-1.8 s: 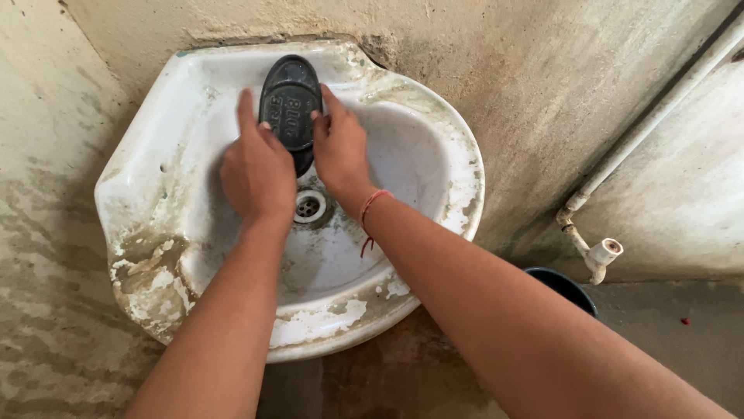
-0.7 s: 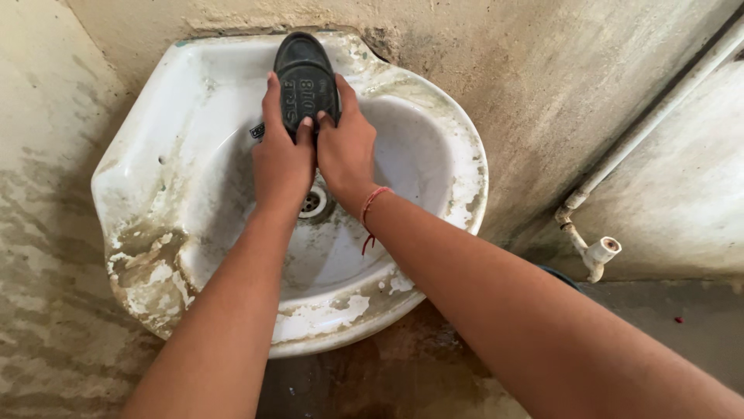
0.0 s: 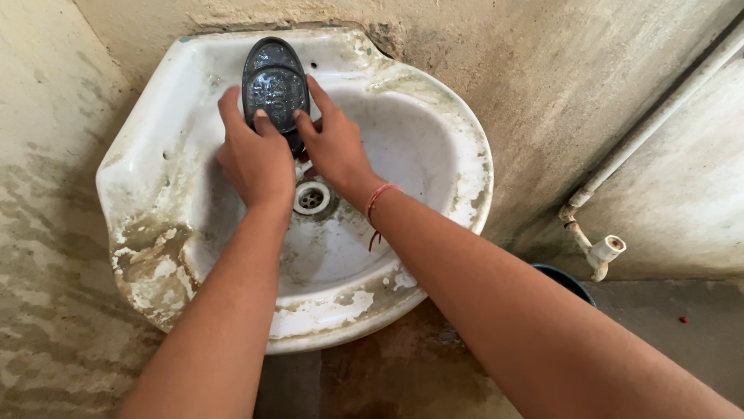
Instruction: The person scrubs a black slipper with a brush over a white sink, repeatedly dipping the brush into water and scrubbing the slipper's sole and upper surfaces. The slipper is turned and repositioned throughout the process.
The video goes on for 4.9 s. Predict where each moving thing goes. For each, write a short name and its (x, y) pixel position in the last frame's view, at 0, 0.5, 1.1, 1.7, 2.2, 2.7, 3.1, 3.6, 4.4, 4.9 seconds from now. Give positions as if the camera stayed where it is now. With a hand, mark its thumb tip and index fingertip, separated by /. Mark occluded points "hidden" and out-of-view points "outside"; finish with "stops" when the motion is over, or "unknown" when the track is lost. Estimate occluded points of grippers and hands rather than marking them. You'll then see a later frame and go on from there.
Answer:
black oval scrub brush: (276, 97) (282, 97) (380, 85) (384, 83) (373, 81) (365, 83) (344, 75) (334, 81) (323, 81) (324, 78)
left hand: (262, 113)/(236, 84) (265, 122)/(246, 92) (354, 95)/(349, 66) (355, 92)/(354, 60) (341, 93)/(335, 62) (332, 97)/(328, 65) (317, 98)/(307, 63) (303, 97)/(294, 64) (296, 100)/(289, 66) (293, 94)/(284, 71)
right hand: (302, 118)/(311, 83) (306, 116)/(316, 79) (401, 92)/(424, 72) (406, 87)/(422, 67) (364, 92)/(413, 63) (382, 89)/(400, 62) (364, 89)/(379, 55) (351, 96)/(367, 61) (341, 89)/(353, 57) (329, 93)/(361, 61)

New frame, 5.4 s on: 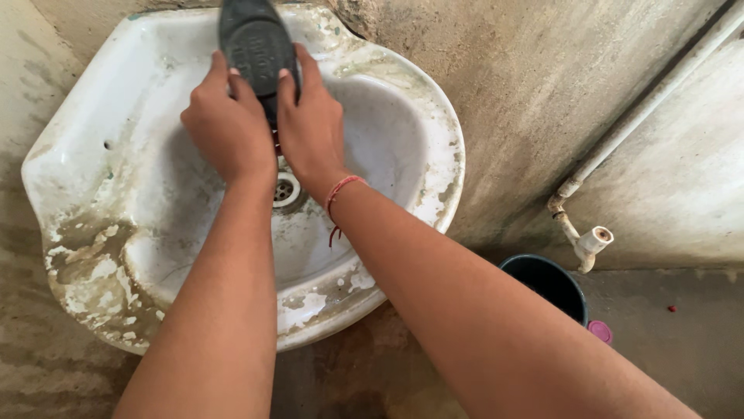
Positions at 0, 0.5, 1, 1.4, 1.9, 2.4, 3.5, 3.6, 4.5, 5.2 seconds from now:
black oval scrub brush: (258, 55) (273, 52) (270, 51) (263, 51) (285, 50) (257, 51) (243, 65) (259, 60) (287, 53) (283, 57)
left hand: (229, 73)/(216, 53) (245, 76)/(235, 55) (238, 68)/(228, 43) (235, 74)/(224, 53) (255, 74)/(239, 40) (227, 74)/(208, 41) (209, 77)/(155, 43) (224, 72)/(178, 47) (251, 65)/(214, 49) (238, 68)/(215, 55)
right hand: (280, 70)/(295, 38) (289, 68)/(307, 31) (294, 71)/(308, 40) (290, 66)/(302, 30) (309, 82)/(326, 45) (282, 81)/(299, 37) (292, 62)/(309, 67) (312, 53)/(326, 60) (339, 60)/(357, 49) (340, 62)/(357, 43)

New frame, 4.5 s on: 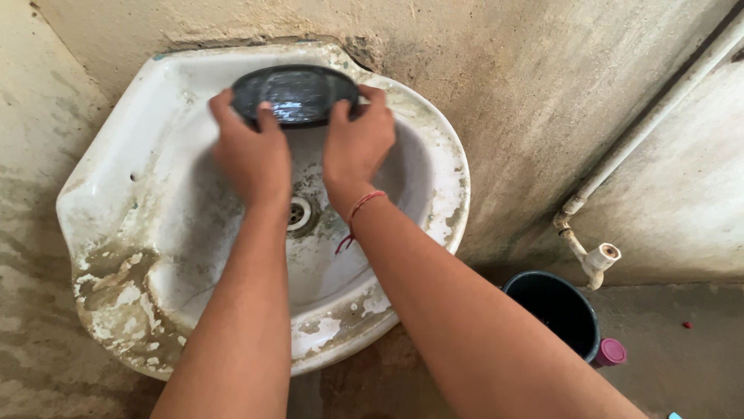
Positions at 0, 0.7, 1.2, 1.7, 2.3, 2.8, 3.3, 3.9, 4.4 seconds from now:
black oval scrub brush: (295, 95) (292, 98) (298, 98) (299, 92) (303, 90) (309, 92) (325, 92) (308, 95) (301, 94)
left hand: (262, 107)/(229, 95) (251, 110)/(230, 100) (243, 108)/(236, 101) (247, 103)/(238, 98) (259, 101)/(249, 98) (258, 99)/(252, 95) (275, 102)/(263, 98) (255, 99)/(244, 95) (249, 104)/(237, 97)
right hand: (343, 100)/(359, 88) (344, 101)/(359, 83) (352, 99)/(366, 83) (350, 92)/(364, 77) (352, 92)/(371, 73) (354, 91)/(374, 74) (372, 92)/(390, 79) (358, 101)/(373, 91) (354, 97)/(367, 87)

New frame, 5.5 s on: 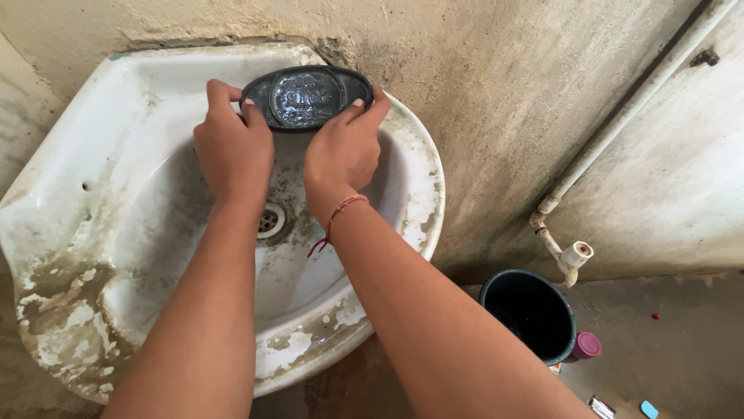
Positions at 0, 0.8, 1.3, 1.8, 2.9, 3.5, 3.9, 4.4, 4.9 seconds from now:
black oval scrub brush: (307, 98) (272, 99) (282, 99) (283, 96) (249, 98) (275, 94) (265, 95) (278, 97) (289, 94)
left hand: (245, 103)/(236, 101) (211, 104)/(204, 105) (216, 102)/(207, 102) (218, 101)/(211, 102) (190, 106)/(188, 105) (217, 101)/(213, 97) (203, 99)/(198, 97) (215, 103)/(211, 98) (227, 100)/(223, 97)
right hand: (355, 102)/(371, 92) (323, 96)/(341, 83) (331, 95)/(349, 81) (331, 94)/(354, 76) (299, 99)/(327, 78) (317, 93)/(350, 72) (311, 97)/(338, 76) (321, 97)/(347, 77) (330, 93)/(357, 74)

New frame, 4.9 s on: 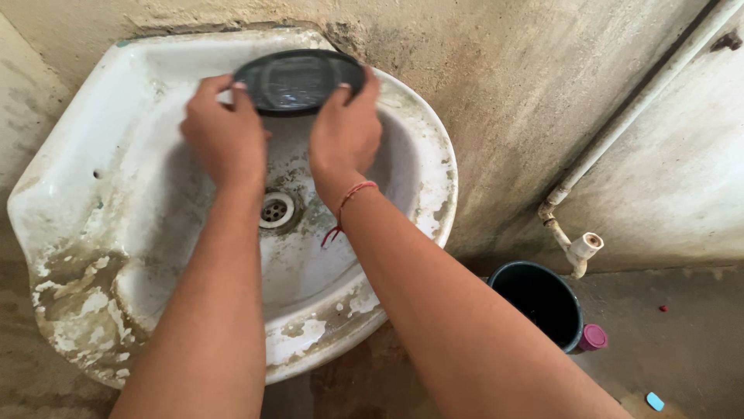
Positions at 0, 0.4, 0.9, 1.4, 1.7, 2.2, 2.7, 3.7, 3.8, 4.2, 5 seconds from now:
black oval scrub brush: (298, 81) (289, 88) (303, 81) (363, 85) (401, 93) (404, 104) (411, 112) (431, 149) (434, 176) (435, 167) (439, 212)
left hand: (235, 89)/(231, 85) (226, 91)/(218, 92) (240, 82)/(239, 84) (317, 82)/(298, 82) (360, 90)/(331, 74) (362, 93)/(350, 86) (368, 112)/(355, 92) (391, 139)/(379, 128) (391, 161)/(377, 155) (392, 160)/(380, 148) (392, 213)/(379, 198)
right hand: (341, 81)/(368, 61) (342, 88)/(359, 74) (355, 82)/(373, 68) (411, 95)/(427, 93) (453, 88)/(480, 74) (456, 103)/(461, 98) (466, 103)/(464, 96) (484, 137)/(480, 136) (489, 167)/(484, 165) (492, 158)/(486, 157) (494, 201)/(490, 196)

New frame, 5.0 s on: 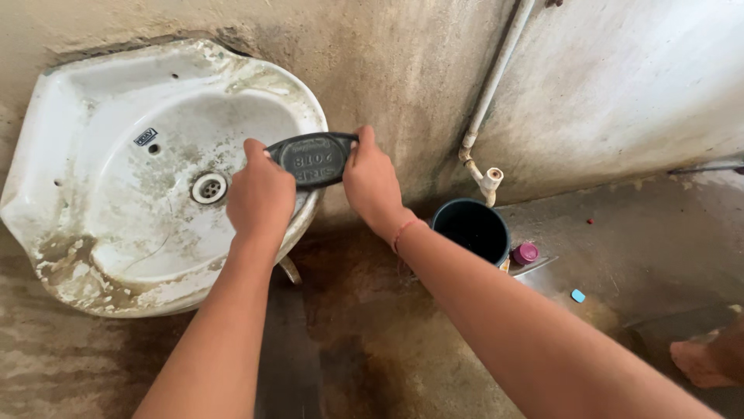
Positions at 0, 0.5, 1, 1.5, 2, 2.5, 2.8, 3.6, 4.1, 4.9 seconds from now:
black oval scrub brush: (313, 159) (312, 170) (310, 161) (312, 146) (309, 132) (306, 129) (309, 144) (306, 118) (308, 132) (309, 114)
left hand: (270, 165)/(262, 155) (270, 172)/(262, 163) (269, 164)/(262, 156) (271, 151)/(261, 140) (267, 139)/(257, 126) (263, 134)/(258, 123) (265, 142)/(263, 137) (263, 126)/(259, 116) (262, 129)/(261, 122) (268, 119)/(264, 105)
right hand: (355, 145)/(357, 142) (354, 155)/(356, 150) (354, 144)/(357, 139) (355, 127)/(357, 122) (350, 112)/(353, 108) (346, 108)/(349, 103) (352, 125)/(355, 121) (347, 98)/(350, 96) (347, 113)/(351, 108) (350, 91)/(351, 88)

